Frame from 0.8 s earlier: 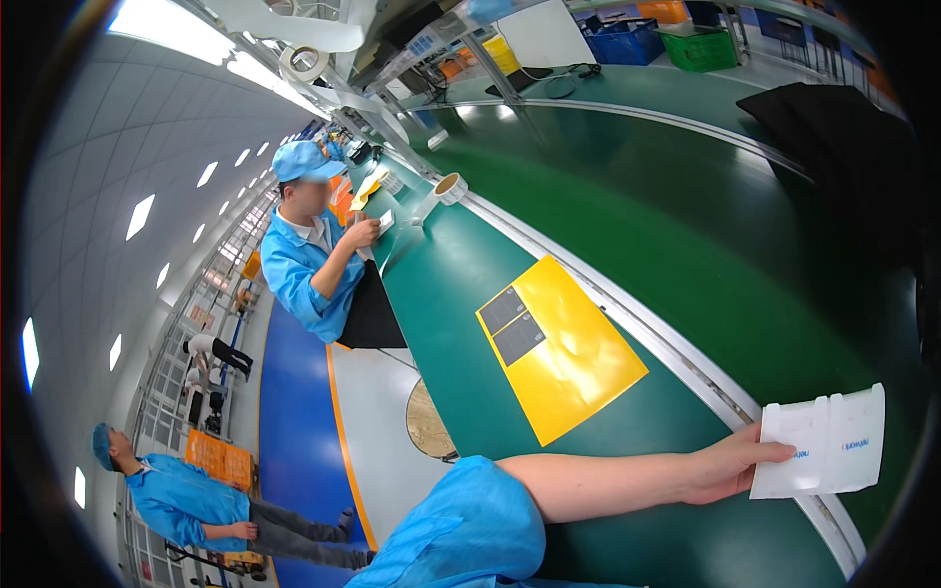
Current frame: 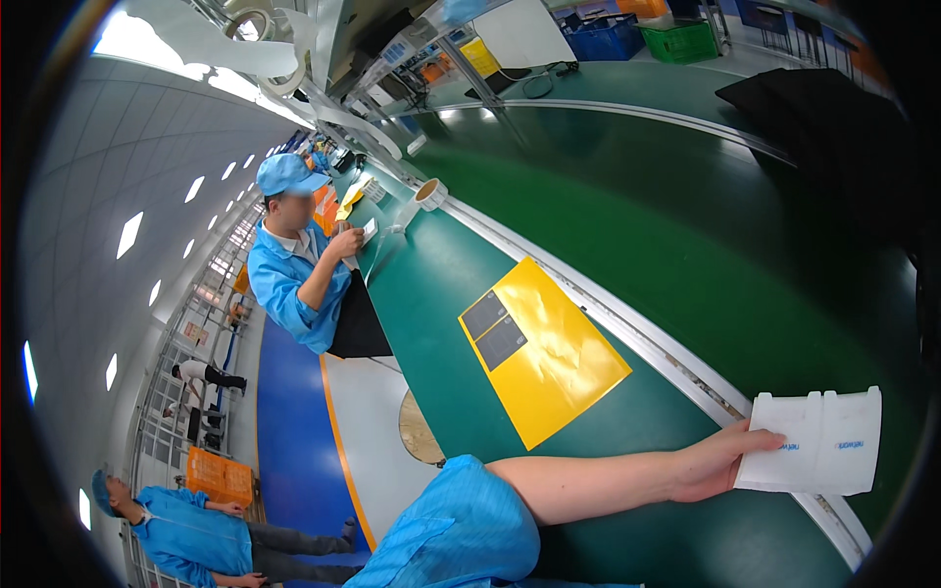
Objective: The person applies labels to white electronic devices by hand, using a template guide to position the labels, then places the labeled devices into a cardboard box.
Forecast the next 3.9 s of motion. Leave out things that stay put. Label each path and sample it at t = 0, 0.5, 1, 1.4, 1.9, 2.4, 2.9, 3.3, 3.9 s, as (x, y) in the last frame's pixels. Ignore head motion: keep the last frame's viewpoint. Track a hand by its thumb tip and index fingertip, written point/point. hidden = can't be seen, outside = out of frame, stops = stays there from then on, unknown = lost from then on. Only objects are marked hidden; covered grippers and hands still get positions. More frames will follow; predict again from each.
white plastic covers with blue logos: (812, 442) (813, 442) (814, 449) (750, 424) (755, 444) (760, 467) (764, 490) (793, 519) (790, 524)
left hand: (781, 436)/(793, 420) (782, 434)/(797, 420) (784, 442)/(804, 426) (717, 409)/(728, 397) (722, 436)/(735, 408) (745, 480)/(778, 411) (744, 481)/(786, 394) (777, 505)/(812, 459) (772, 516)/(804, 477)
right hand: outside outside outside (784, 563)/(797, 557) (779, 537)/(819, 498) (784, 517)/(807, 487) (786, 506)/(800, 483) (824, 534)/(833, 521) (825, 534)/(830, 523)

